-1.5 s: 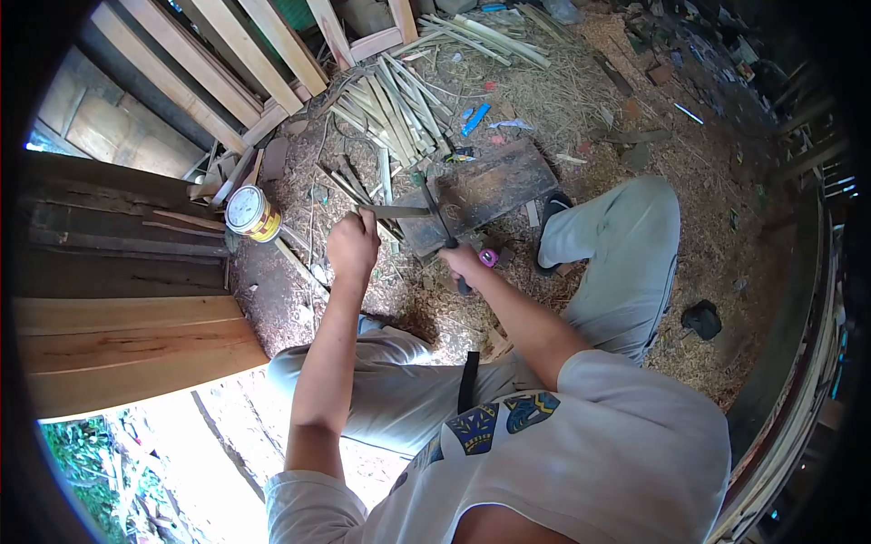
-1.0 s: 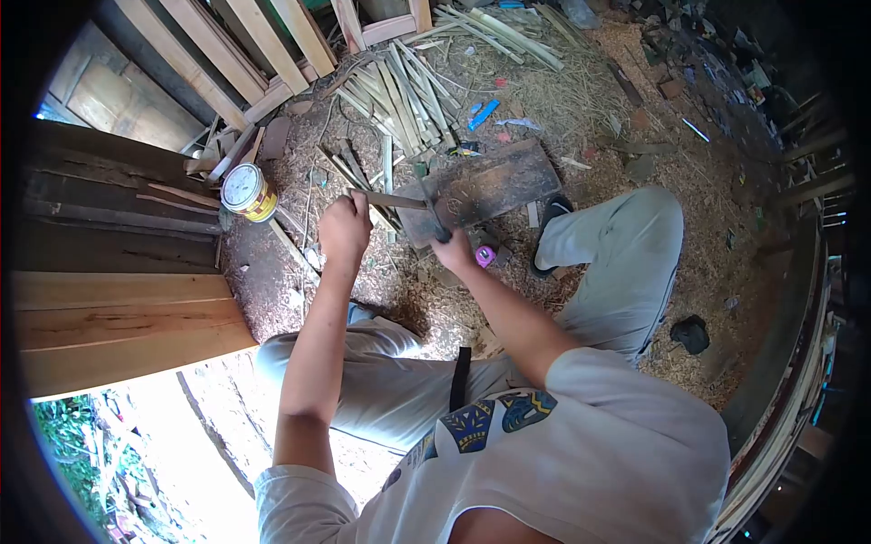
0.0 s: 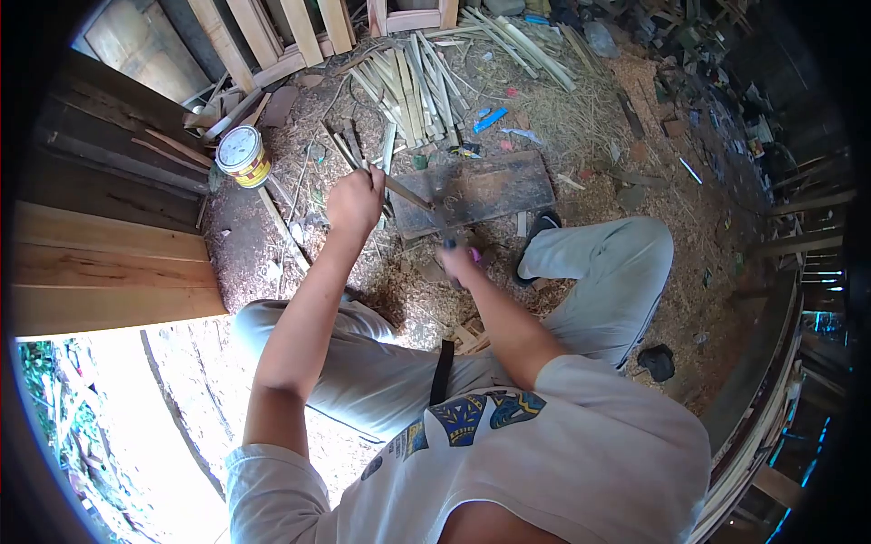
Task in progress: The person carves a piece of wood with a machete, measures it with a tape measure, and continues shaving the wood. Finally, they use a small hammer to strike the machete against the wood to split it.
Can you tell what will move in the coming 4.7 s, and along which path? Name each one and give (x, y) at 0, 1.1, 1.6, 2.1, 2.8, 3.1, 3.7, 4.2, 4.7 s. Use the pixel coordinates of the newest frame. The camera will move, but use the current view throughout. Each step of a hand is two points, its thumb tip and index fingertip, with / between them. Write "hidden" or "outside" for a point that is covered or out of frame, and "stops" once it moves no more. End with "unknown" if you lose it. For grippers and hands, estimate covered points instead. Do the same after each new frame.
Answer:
machete with black handle: (445, 228) (433, 227) (418, 139) (433, 227) (431, 63) (453, 161) (424, 210) (436, 174) (429, 230)
flat bamboo strip: (401, 192) (378, 186) (371, 186) (374, 181) (377, 192) (376, 188) (386, 195) (380, 195) (377, 199)
left hand: (377, 167)/(367, 191) (361, 152)/(354, 174) (356, 151)/(350, 173) (361, 153)/(355, 172) (366, 159)/(359, 183) (363, 154)/(358, 176) (372, 158)/(364, 180) (367, 159)/(360, 181) (364, 162)/(356, 184)
right hand: (438, 248)/(445, 254) (434, 256)/(442, 260) (407, 184)/(415, 196) (429, 256)/(438, 261) (423, 103)/(419, 131) (425, 219)/(429, 230) (424, 235)/(432, 238) (432, 230)/(441, 229) (427, 259)/(436, 261)

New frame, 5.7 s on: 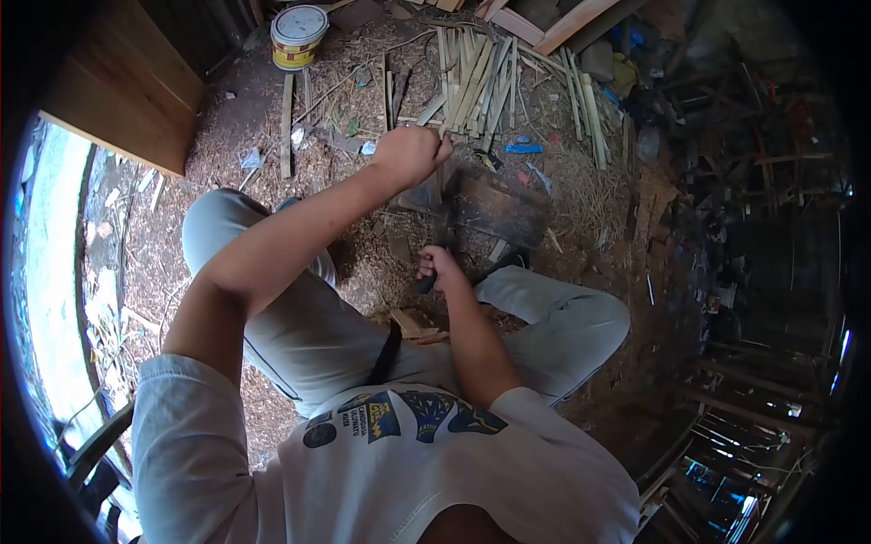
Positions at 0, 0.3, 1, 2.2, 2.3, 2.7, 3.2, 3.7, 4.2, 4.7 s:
machete with black handle: (445, 228) (449, 200) (443, 246) (462, 175) (466, 160) (446, 141) (441, 191) (435, 164) (449, 194) (449, 236)
flat bamboo strip: (440, 177) (439, 167) (457, 172) (464, 170) (465, 167) (468, 181) stops
left hand: (448, 141)/(421, 153) (445, 129)/(418, 141) (469, 141)/(443, 152) (459, 146)/(450, 129) (460, 152)/(449, 139) (447, 157)/(432, 143) (449, 150)/(424, 150) (451, 156)/(428, 155) (457, 152)/(435, 153) (451, 150)/(428, 149)
right hand: (423, 249)/(430, 256) (430, 220)/(434, 227) (431, 270)/(433, 277) (443, 207)/(450, 207) (446, 190)/(455, 189) (430, 189)/(445, 184) (434, 226)/(441, 230) (431, 205)/(441, 202) (435, 217)/(442, 217) (437, 267)/(441, 277)

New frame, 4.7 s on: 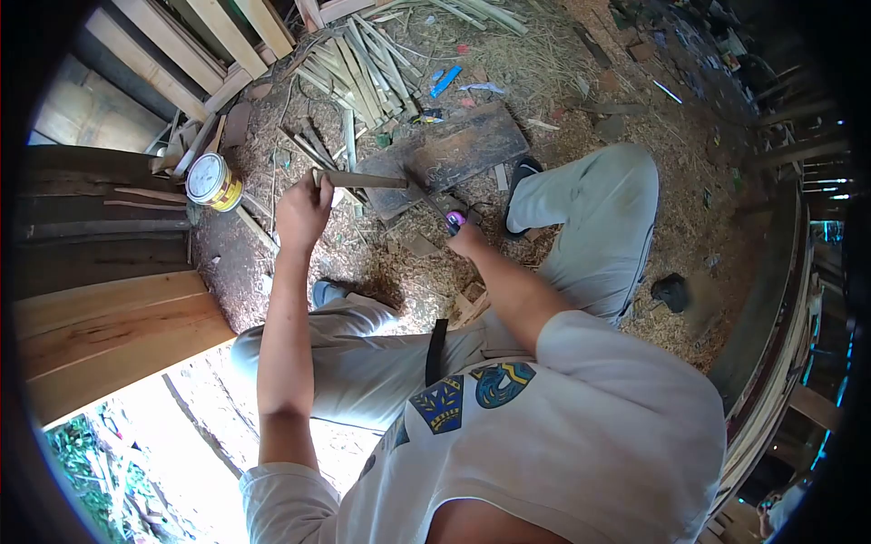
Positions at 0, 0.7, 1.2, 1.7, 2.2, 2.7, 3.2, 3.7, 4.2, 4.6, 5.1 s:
machete with black handle: (435, 209) (435, 208) (391, 192) (384, 205) (381, 200) (432, 217) (404, 185) (331, 169) (423, 183) (367, 168) (333, 172)
flat bamboo strip: (363, 181) (369, 182) (366, 180) (352, 181) (349, 182) (357, 177) (357, 164) (349, 174) (344, 174) (338, 165) (338, 171)
left hand: (328, 176)/(318, 190) (340, 185)/(332, 183) (334, 173)/(331, 166) (312, 170)/(313, 168) (306, 172)/(306, 168) (319, 166)/(320, 163) (328, 147)/(315, 155) (310, 179)/(305, 176) (311, 180)/(306, 178) (312, 166)/(303, 159) (300, 169)/(288, 166)
right hand: (448, 242)/(459, 246) (444, 237)/(458, 234) (390, 221)/(402, 229) (387, 232)/(399, 234) (383, 235)/(392, 238) (442, 247)/(454, 252) (400, 199)/(409, 217) (347, 186)/(359, 201) (424, 198)/(435, 221) (379, 181)/(394, 205) (345, 184)/(364, 204)

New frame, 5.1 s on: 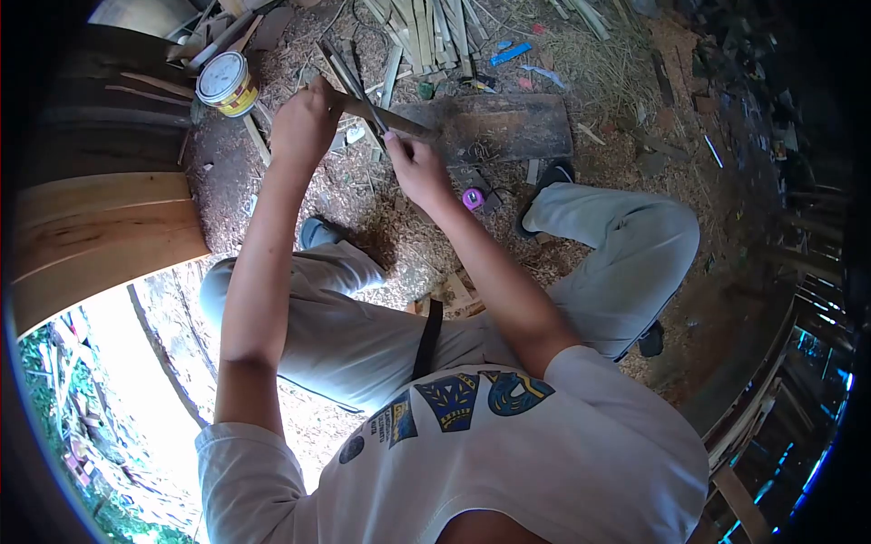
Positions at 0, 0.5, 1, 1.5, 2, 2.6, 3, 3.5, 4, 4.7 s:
machete with black handle: (377, 117) (373, 109) (448, 156) (428, 139) (404, 118) (447, 156) (398, 127) (424, 147) (426, 148) (442, 169)
flat bamboo strip: (384, 117) (384, 110) (384, 102) (374, 104) (368, 100) (376, 107) (359, 108) (363, 118) (362, 124) (369, 124)
left hand: (339, 101)/(325, 94) (345, 95)/(336, 90) (355, 85)/(348, 72) (348, 89)/(337, 79) (342, 89)/(334, 78) (347, 90)/(338, 84) (331, 101)/(323, 95) (328, 113)/(316, 105) stops
right hand: (388, 135)/(400, 163) (383, 131)/(390, 160) (449, 167)/(448, 195) (433, 156)/(432, 187) (414, 140)/(414, 170) (449, 169)/(450, 199) (411, 149)/(415, 182) (431, 165)/(442, 196) (432, 164)/(442, 201) (449, 185)/(458, 207)

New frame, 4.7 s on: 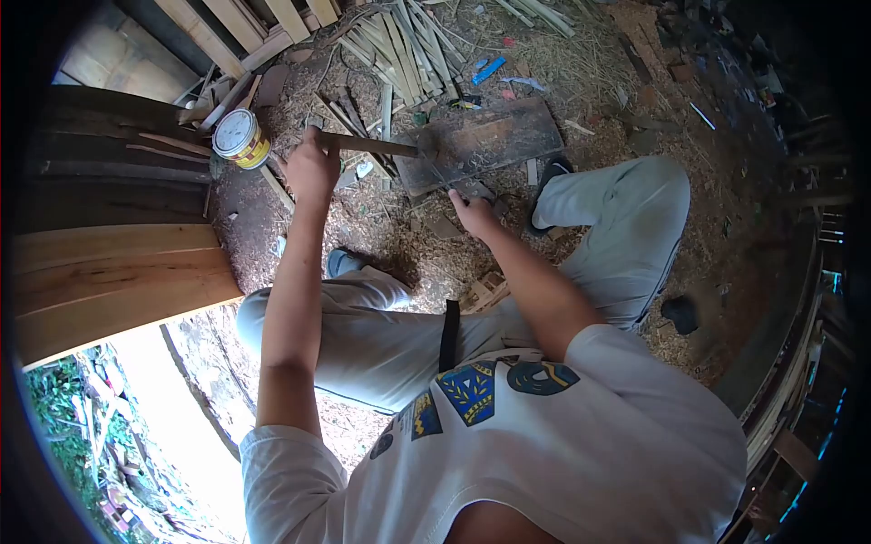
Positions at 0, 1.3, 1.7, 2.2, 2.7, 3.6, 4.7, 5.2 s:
machete with black handle: (442, 178) (460, 182) (455, 177) (421, 164) (411, 136) (413, 88) (409, 89) (407, 96)
flat bamboo strip: (369, 144) (378, 144) (376, 145) (387, 144) (392, 138) (395, 132) (399, 139) (399, 139)
left hand: (334, 144)/(321, 139) (340, 138)/(329, 133) (339, 138)/(330, 133) (349, 132)/(342, 127) (366, 131)/(368, 128) (389, 108)/(382, 100) (402, 120)/(389, 118) (402, 121)/(389, 119)
right hand: (450, 190)/(464, 211) (465, 192)/(477, 220) (462, 193)/(472, 222) (427, 178)/(437, 209) (419, 155)/(423, 189) (433, 101)/(429, 142) (427, 109)/(430, 147) (429, 114)/(430, 152)

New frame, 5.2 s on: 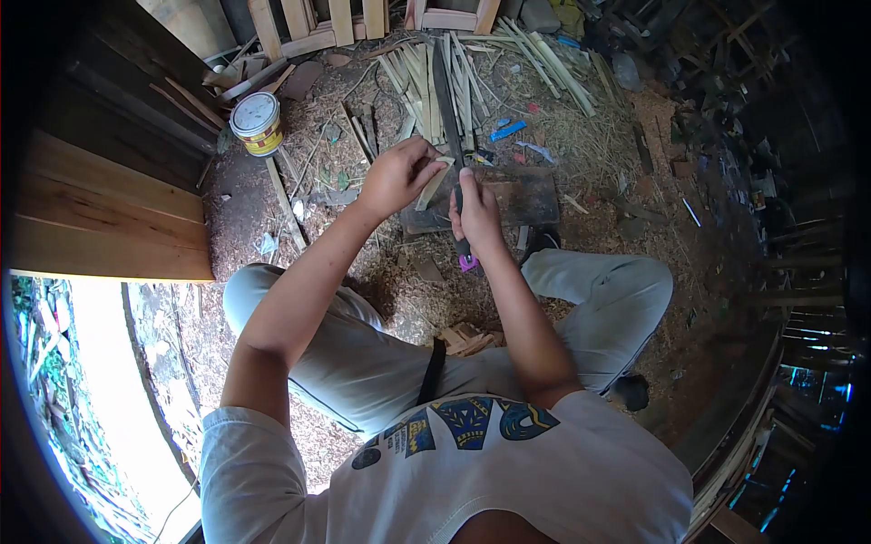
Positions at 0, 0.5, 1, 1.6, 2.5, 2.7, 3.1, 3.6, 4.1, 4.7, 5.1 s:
machete with black handle: (453, 146) (458, 144) (458, 141) (459, 139) (455, 145) (454, 144) (453, 147) (452, 150) (453, 247) (435, 185) (440, 242)
flat bamboo strip: (434, 184) (434, 184) (435, 185) (433, 185) (434, 184) (433, 184) (432, 184) (433, 182) (442, 189) (427, 178) (414, 175)
left hand: (443, 168)/(430, 162) (443, 168)/(430, 161) (444, 170)/(431, 163) (443, 169)/(430, 162) (442, 170)/(430, 164) (442, 170)/(429, 163) (437, 169)/(424, 164) (436, 171)/(423, 167) (437, 168)/(424, 164) (413, 159)/(411, 149) (393, 153)/(390, 147)
right hand: (468, 169)/(457, 204) (469, 167)/(456, 201) (471, 164)/(457, 199) (472, 164)/(458, 199) (467, 169)/(457, 202) (467, 168)/(457, 201) (463, 169)/(452, 206) (461, 177)/(445, 213) (455, 252)/(457, 282) (445, 206)/(441, 241) (444, 256)/(449, 283)

